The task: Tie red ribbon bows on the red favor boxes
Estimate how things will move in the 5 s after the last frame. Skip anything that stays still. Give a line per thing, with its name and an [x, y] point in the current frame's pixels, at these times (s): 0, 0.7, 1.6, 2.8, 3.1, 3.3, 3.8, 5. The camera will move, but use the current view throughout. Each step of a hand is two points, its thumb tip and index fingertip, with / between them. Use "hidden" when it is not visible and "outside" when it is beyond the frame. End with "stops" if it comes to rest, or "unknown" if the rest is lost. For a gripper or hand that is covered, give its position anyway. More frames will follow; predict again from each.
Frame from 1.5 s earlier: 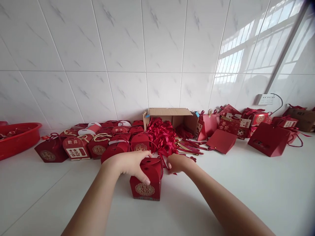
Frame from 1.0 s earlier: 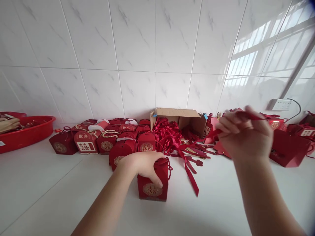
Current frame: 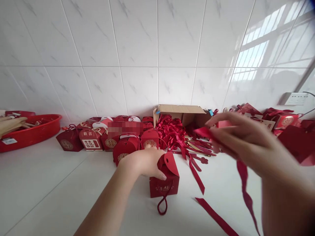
red cube favor box with cord handles: [165, 177] [166, 178] [164, 177] [171, 177] [172, 178] [172, 178] [172, 178] [153, 200]
red satin ribbon: [242, 172] [219, 187] [202, 183] [190, 188] [190, 189] [190, 188] [190, 188] [176, 201]
left hand: [167, 180]/[167, 161] [168, 164]/[166, 163] [171, 136]/[169, 141] [160, 155]/[162, 152] [163, 157]/[164, 157] [160, 156]/[161, 157] [161, 152]/[159, 158] [136, 185]/[136, 192]
right hand: [202, 138]/[200, 134] [181, 155]/[181, 154] [175, 138]/[175, 145] [169, 155]/[172, 163] [168, 157]/[174, 163] [169, 159]/[174, 163] [168, 158]/[174, 162] [165, 189]/[164, 175]

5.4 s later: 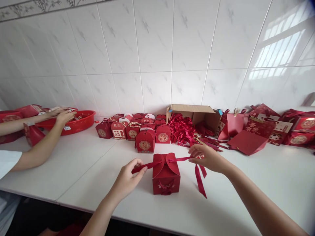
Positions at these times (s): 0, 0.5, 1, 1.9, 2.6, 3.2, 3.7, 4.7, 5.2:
red cube favor box with cord handles: [166, 175] [166, 175] [166, 175] [166, 175] [166, 175] [165, 182] [167, 192] [166, 187] [169, 205]
red satin ribbon: [173, 161] [168, 160] [166, 158] [166, 159] [166, 161] [166, 163] [176, 166] [167, 167] [168, 169]
left hand: [146, 167]/[143, 168] [146, 166]/[149, 178] [132, 147]/[133, 145] [150, 118]/[153, 116] [152, 112]/[158, 116] [151, 110]/[158, 115] [176, 125]/[176, 129] [123, 157]/[126, 158] [157, 167]/[152, 166]
right hand: [189, 159]/[190, 155] [188, 158]/[181, 163] [192, 146]/[192, 147] [183, 116]/[179, 117] [184, 112]/[181, 118] [187, 107]/[182, 112] [174, 126]/[166, 122] [220, 162]/[220, 171] [182, 167]/[180, 167]

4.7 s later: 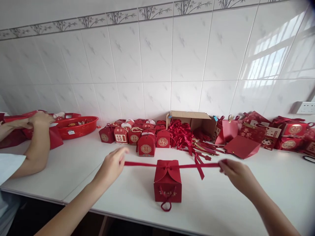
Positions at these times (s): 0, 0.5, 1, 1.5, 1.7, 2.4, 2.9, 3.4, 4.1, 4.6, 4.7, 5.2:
red cube favor box with cord handles: [167, 182] [170, 191] [170, 191] [170, 191] [170, 191] [170, 191] [170, 191] [170, 191] [165, 193] [166, 196] [166, 197] [166, 200]
red satin ribbon: [168, 167] [169, 169] [170, 171] [177, 167] [179, 163] [172, 168] [164, 170] [169, 169] [169, 169] [169, 171] [168, 171] [171, 174]
left hand: [128, 158]/[131, 158] [158, 167]/[154, 166] [162, 167]/[152, 175] [167, 171]/[162, 164] [173, 163]/[168, 155] [161, 168]/[157, 173] [165, 160]/[162, 177] [167, 164]/[167, 167] [166, 171]/[165, 171] stops
right hand: [215, 163]/[215, 171] [181, 167]/[180, 168] [186, 170]/[191, 177] [187, 166]/[182, 166] [184, 164]/[182, 164] [172, 168]/[171, 176] [168, 175]/[164, 179] [167, 169]/[170, 179] [168, 175]/[165, 173] [170, 172]/[169, 179] [170, 172]/[170, 179] [169, 174]/[166, 181]

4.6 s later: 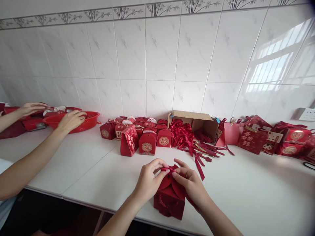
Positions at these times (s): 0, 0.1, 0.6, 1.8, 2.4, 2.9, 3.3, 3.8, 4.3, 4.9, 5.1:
red cube favor box with cord handles: [170, 195] [170, 195] [170, 199] [173, 202] [172, 203] [172, 203] [172, 203] [172, 205] [173, 202] [173, 203] [173, 200]
red satin ribbon: [170, 170] [170, 170] [173, 173] [169, 182] [164, 190] [164, 192] [167, 192] [167, 191] [171, 188] [172, 184] [172, 182]
left hand: [167, 169]/[168, 169] [167, 169]/[168, 169] [168, 170]/[168, 171] [164, 174]/[167, 179] [165, 170]/[168, 178] [167, 185]/[167, 186] [168, 178]/[163, 183] [173, 182]/[166, 184] [175, 185]/[163, 186] [174, 181]/[171, 183] [174, 179]/[171, 179]
right hand: [172, 171]/[170, 178] [172, 171]/[172, 178] [171, 173]/[168, 180] [182, 180]/[166, 179] [176, 193]/[159, 192] [176, 191]/[164, 195] [176, 193]/[165, 200] [176, 194]/[165, 199] [188, 178]/[185, 183] [182, 178]/[182, 180] [183, 173]/[184, 179]

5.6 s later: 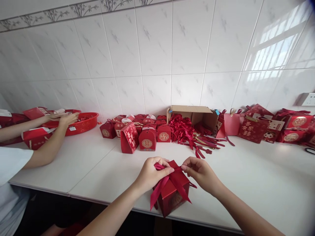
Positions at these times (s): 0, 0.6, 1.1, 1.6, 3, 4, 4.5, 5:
red cube favor box with cord handles: [171, 190] [171, 189] [173, 186] [175, 187] [258, 151] [264, 140] stops
red satin ribbon: [170, 174] [171, 173] [172, 172] [173, 175] [260, 143] [267, 135] stops
red floral triangular favor box: [129, 138] [129, 138] [129, 138] [129, 138] [129, 138] [168, 140] [168, 139] [167, 136]
dark red handle strap: hidden hidden hidden hidden hidden [189, 144] [188, 145] [181, 146]
left hand: [175, 169]/[171, 170] [175, 170]/[169, 170] [167, 164]/[164, 169] [172, 162]/[167, 169] [142, 157]/[134, 154] [163, 132]/[152, 124] [166, 142]/[159, 131] [177, 149]/[179, 151]
right hand: [180, 165]/[183, 170] [183, 165]/[188, 171] [190, 160]/[188, 161] [172, 172]/[173, 172] [240, 153]/[245, 131] [191, 146]/[187, 142] [187, 144]/[184, 141] [178, 142]/[175, 140]

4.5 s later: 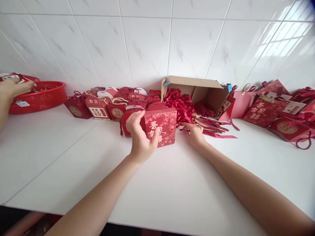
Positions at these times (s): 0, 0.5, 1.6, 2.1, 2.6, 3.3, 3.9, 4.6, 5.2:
dark red handle strap: [186, 130] [184, 140] [180, 154] [177, 160] [182, 151] [177, 155] [179, 160] [179, 160] [175, 155]
left hand: [158, 130]/[146, 113] [175, 142]/[177, 144] [176, 142]/[178, 145] [170, 137]/[174, 145] [173, 141]/[173, 149] [173, 145]/[172, 145] [173, 141]/[171, 143] [172, 142]/[170, 143] [172, 136]/[170, 137]
right hand: [185, 129]/[180, 124] [178, 132]/[174, 130] [175, 139]/[170, 135] [175, 141]/[175, 139] [174, 142]/[176, 143] [175, 145]/[175, 149] [172, 145]/[171, 146] [172, 143]/[167, 147] [174, 138]/[169, 142]

